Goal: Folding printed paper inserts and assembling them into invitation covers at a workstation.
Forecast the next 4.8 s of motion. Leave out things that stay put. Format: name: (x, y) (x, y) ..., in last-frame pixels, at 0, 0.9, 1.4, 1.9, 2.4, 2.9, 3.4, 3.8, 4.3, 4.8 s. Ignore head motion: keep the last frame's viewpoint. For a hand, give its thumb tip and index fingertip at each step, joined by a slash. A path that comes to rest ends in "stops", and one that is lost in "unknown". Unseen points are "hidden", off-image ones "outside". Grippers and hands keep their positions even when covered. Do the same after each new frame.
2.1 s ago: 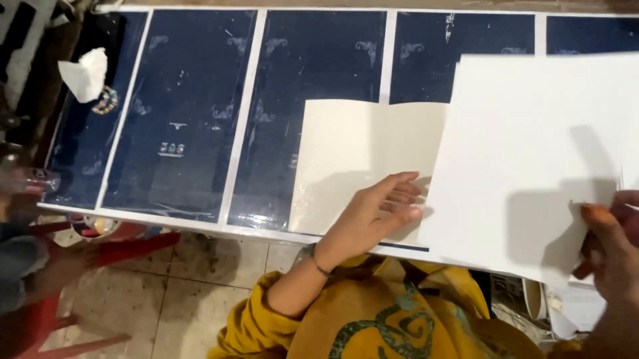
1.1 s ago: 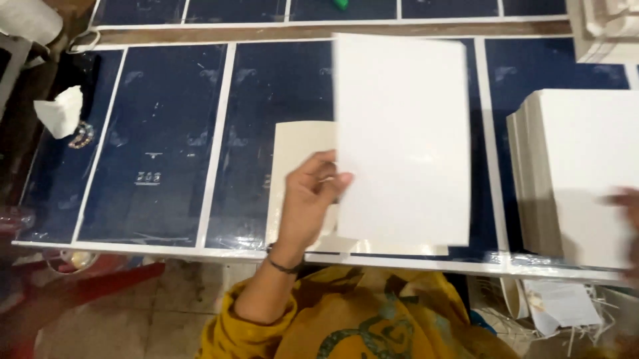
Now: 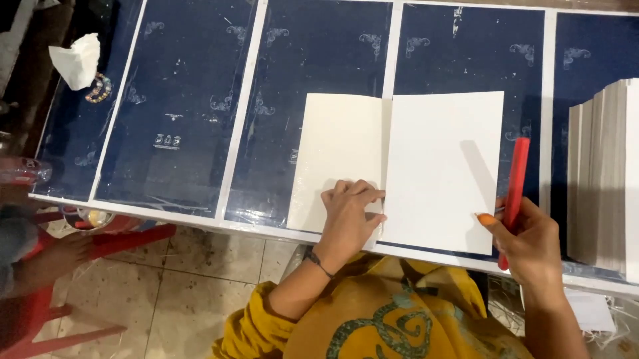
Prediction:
cream invitation cover with printed text: (359, 165) (362, 163) (361, 143) (358, 143) (376, 185) (434, 170) (428, 173) stops
white insert card: (442, 172) (431, 173) (430, 183) (431, 183) (444, 193) hidden hidden hidden hidden hidden
red folding stick: (514, 194) (481, 185) (473, 189) (471, 187) (497, 201) (502, 186) (459, 201) (468, 181) (376, 138) (387, 198)
left hand: (384, 216)/(386, 197) (374, 221)/(377, 199) (389, 206)/(393, 156) (388, 207)/(392, 169) (330, 263)/(331, 240) (435, 209)/(428, 172) (441, 223)/(426, 172) (444, 296)/(454, 253) (434, 288)/(451, 254) (378, 209)/(386, 194)
right hand: (482, 217)/(493, 212) (466, 222)/(480, 216) (464, 220)/(476, 200) (463, 218)/(475, 200) (478, 234)/(497, 217) (483, 212)/(490, 193) (460, 235)/(466, 203) (471, 207)/(477, 201) (407, 134)/(384, 159) (408, 196)/(414, 212)

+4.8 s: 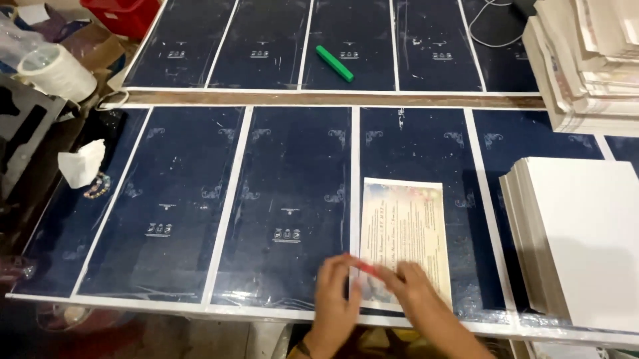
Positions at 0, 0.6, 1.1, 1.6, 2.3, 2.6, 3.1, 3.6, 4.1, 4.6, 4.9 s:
cream invitation cover with printed text: (404, 244) (399, 245) (389, 244) (392, 243) (391, 246) stops
red folding stick: (369, 269) (443, 240) (441, 241) (443, 241) (445, 243) (445, 247) (443, 247) (445, 246) (447, 250) (469, 226) (479, 231)
stack of white cards: (579, 241) (579, 241) (579, 241) (579, 241) (579, 241) (579, 241) (579, 241) (579, 241) (579, 241) (579, 241) (593, 246)
left hand: (361, 281)/(366, 266) (377, 283)/(355, 253) (355, 262)/(345, 241) (363, 265)/(350, 252) (360, 267)/(350, 257) stops
right hand: (388, 265)/(396, 280) (432, 266)/(444, 256) (431, 265)/(429, 249) (433, 263)/(429, 250) (437, 263)/(430, 254) (436, 272)/(434, 260) (435, 275)/(433, 260) (437, 268)/(432, 259) (439, 265)/(434, 268) (461, 246)/(460, 233) (477, 251)/(479, 254)

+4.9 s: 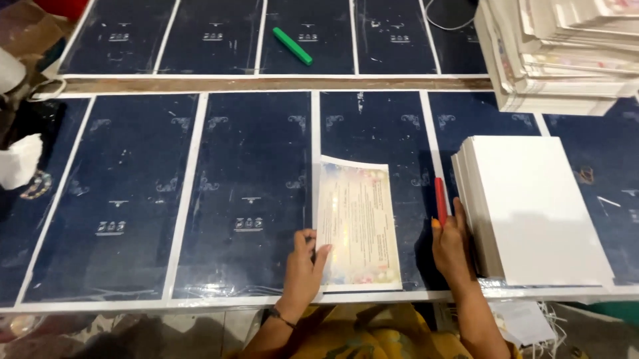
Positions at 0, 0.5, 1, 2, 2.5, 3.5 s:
cream invitation cover with printed text: (357, 224) (358, 228) (361, 230) (359, 198) (402, 96) (395, 111)
red folding stick: (440, 204) (466, 212) (463, 215) (464, 210) (466, 213) (435, 228)
stack of white cards: (531, 209) (553, 211) stops
left hand: (328, 246)/(318, 236) (336, 252)/(319, 236) (337, 252)/(320, 236) (319, 217)/(312, 204) (368, 113)/(358, 108) (318, 262)/(302, 223)
right hand: (438, 223)/(441, 226) (458, 226)/(467, 227) (456, 229)/(463, 233) (458, 228)/(464, 234) (460, 230)/(466, 239) (439, 244)/(446, 245)

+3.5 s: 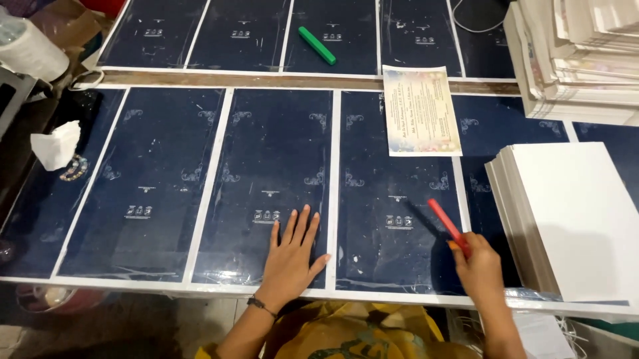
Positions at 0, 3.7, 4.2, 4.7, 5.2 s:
red folding stick: (449, 227) hidden (391, 214) (414, 228) (435, 242)
floral monogram invitation cover: hidden (252, 162) (257, 164) (324, 160) (351, 208)
left hand: (330, 253)/(317, 214) (207, 179)/(209, 180) (262, 186)/(259, 191) (306, 197)/(324, 180) (420, 232)/(402, 216)

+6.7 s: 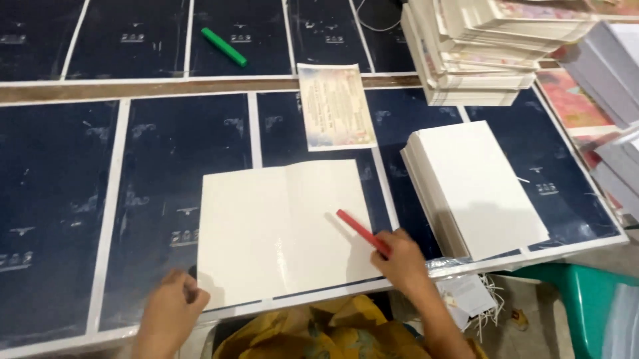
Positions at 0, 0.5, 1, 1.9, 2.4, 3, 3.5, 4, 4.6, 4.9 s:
red folding stick: (363, 232) hidden hidden (564, 170) (545, 160) (410, 219) (387, 218) (371, 209) (364, 213) (378, 231)
floral monogram invitation cover: (287, 232) (273, 234) (273, 234) (273, 234) (273, 234) (273, 234) (260, 231) (266, 233) (266, 235) (273, 262)
white insert card: (481, 187) hidden hidden (484, 176) (480, 185) (341, 213) (325, 224) (324, 225) (322, 226) (336, 247)
left hand: (198, 295)/(193, 299) (199, 278)/(189, 270) (302, 267)/(302, 247) (336, 245)/(342, 240) (304, 249)/(310, 248) (299, 266)/(297, 252) (298, 277)/(292, 257) (288, 281)/(288, 258) (289, 284)/(297, 271) outside/(263, 339)

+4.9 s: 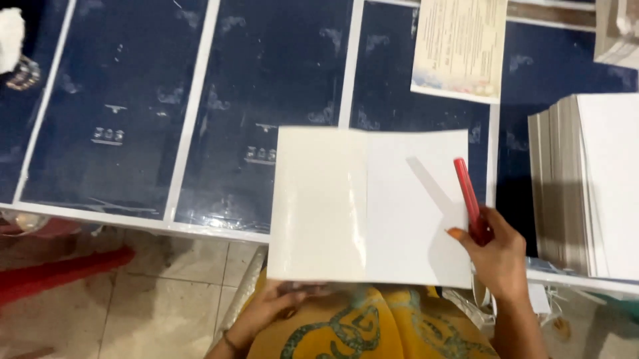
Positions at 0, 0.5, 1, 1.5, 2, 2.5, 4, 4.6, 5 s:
red folding stick: (469, 202) (461, 183) (423, 200) (316, 234) (366, 174) (478, 174) (412, 125) (460, 178) outside
floral monogram invitation cover: (344, 204) (388, 175) (388, 173) (387, 171) (384, 181) (410, 179) (460, 48) stops
floral monogram invitation cover: hidden hidden hidden hidden (242, 81) (242, 81) (286, 74) (360, 165) (347, 182)
left hand: (308, 291)/(315, 271) (377, 211)/(391, 193) (404, 227)/(395, 180) (405, 269)/(423, 246) (367, 244)/(371, 245) (369, 188)/(358, 180) (260, 137)/(229, 109) (288, 221)/(265, 179) (262, 239)/(257, 212)
right hand: (450, 228)/(468, 213) (437, 199)/(441, 197) (411, 239)/(425, 199) (334, 215)/(356, 233) (384, 183)/(397, 208) (441, 194)/(458, 198) (379, 162)/(384, 137) (445, 216)/(456, 202) (602, 200)/outside

